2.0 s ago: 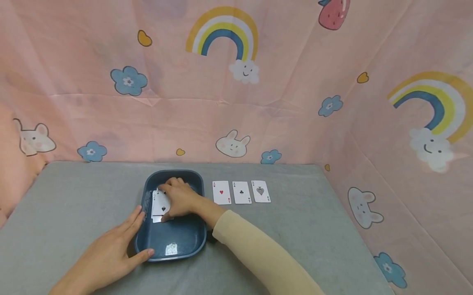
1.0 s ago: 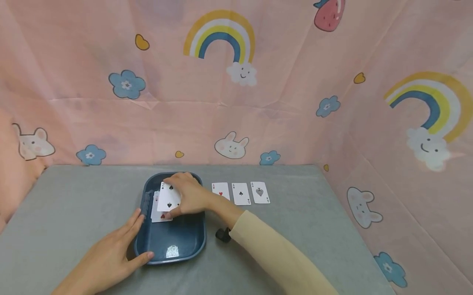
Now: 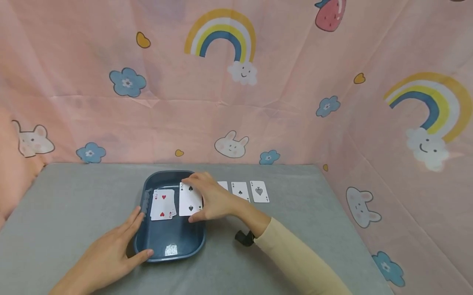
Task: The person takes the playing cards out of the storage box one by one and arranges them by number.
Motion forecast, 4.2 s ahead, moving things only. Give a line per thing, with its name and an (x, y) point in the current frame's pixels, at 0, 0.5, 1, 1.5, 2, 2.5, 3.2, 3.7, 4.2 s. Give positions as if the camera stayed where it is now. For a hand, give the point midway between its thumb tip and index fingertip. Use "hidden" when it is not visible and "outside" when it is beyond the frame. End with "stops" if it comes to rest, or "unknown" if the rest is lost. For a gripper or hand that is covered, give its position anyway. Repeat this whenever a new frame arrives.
two of spades playing card: (191, 199) (204, 200) (218, 205) (226, 214) (226, 219) (225, 221) stops
right hand: (193, 199) (205, 200) (219, 205) (228, 214) (228, 220) (227, 221) (228, 222) (225, 202) (210, 189)

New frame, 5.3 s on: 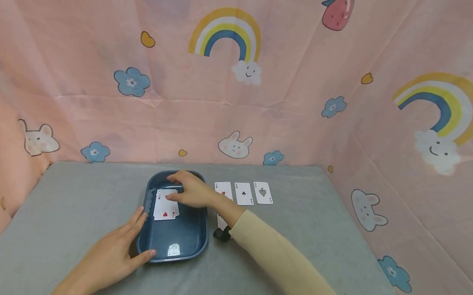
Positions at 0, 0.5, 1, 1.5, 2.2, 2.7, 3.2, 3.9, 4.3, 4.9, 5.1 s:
two of hearts playing card: (166, 205) (165, 205) (166, 204) (167, 204) (171, 197) (180, 192) (193, 192) (208, 196) (220, 200) (237, 211) (241, 215)
right hand: (175, 187) (169, 201) (172, 205) (172, 205) (176, 197) (183, 192) (197, 192) (211, 195) (223, 200) (238, 211) (243, 214)

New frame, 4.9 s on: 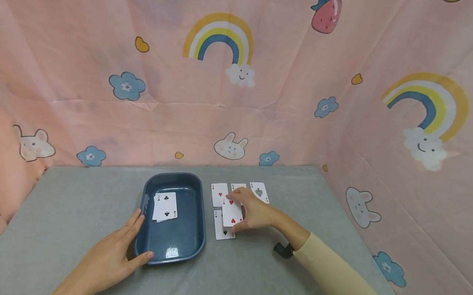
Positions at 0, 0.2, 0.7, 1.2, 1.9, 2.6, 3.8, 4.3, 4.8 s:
two of hearts playing card: (233, 211) (238, 215) (246, 219) (246, 220) (243, 217) stops
right hand: (235, 212) (239, 214) (247, 219) (248, 221) (246, 203) (225, 191) (179, 188) (171, 195) (169, 201)

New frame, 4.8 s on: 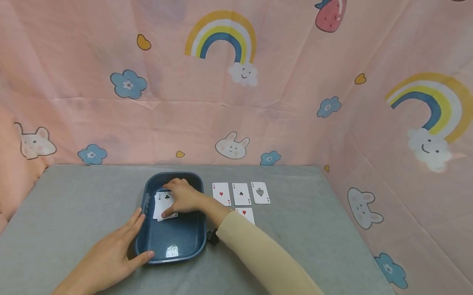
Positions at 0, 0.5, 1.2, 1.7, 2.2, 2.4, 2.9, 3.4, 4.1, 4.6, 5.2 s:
two of clubs playing card: (166, 204) (166, 205) (165, 206) (164, 206) (169, 198) (174, 197) (186, 198) (208, 201) (235, 208) (252, 213) (266, 220)
right hand: (170, 200) (171, 206) (171, 206) (170, 204) (174, 198) (177, 197) (191, 197) (212, 199) (238, 206) (255, 212) (268, 218)

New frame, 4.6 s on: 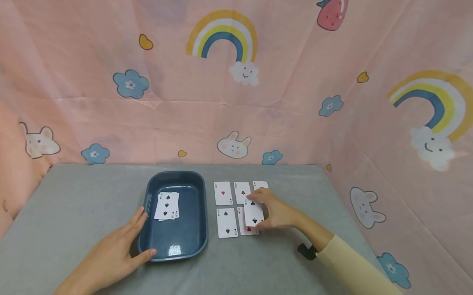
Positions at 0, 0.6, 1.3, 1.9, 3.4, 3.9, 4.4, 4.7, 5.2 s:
two of clubs playing card: (253, 212) (267, 219) stops
right hand: (257, 211) (270, 217) (269, 206) (245, 193) (187, 185) (174, 188) (171, 196) (172, 203) (173, 205)

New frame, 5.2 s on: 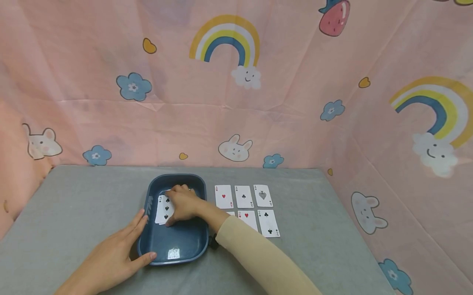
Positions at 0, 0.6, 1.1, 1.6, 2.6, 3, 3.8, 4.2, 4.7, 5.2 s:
three of spades playing card: (167, 209) (166, 210) (166, 210) (166, 209) (167, 212) (173, 204) (195, 209) (209, 217) (225, 240) (233, 259)
right hand: (173, 208) (174, 208) (174, 208) (175, 207) (173, 211) (179, 205) (200, 209) (214, 217) (231, 240) (238, 259)

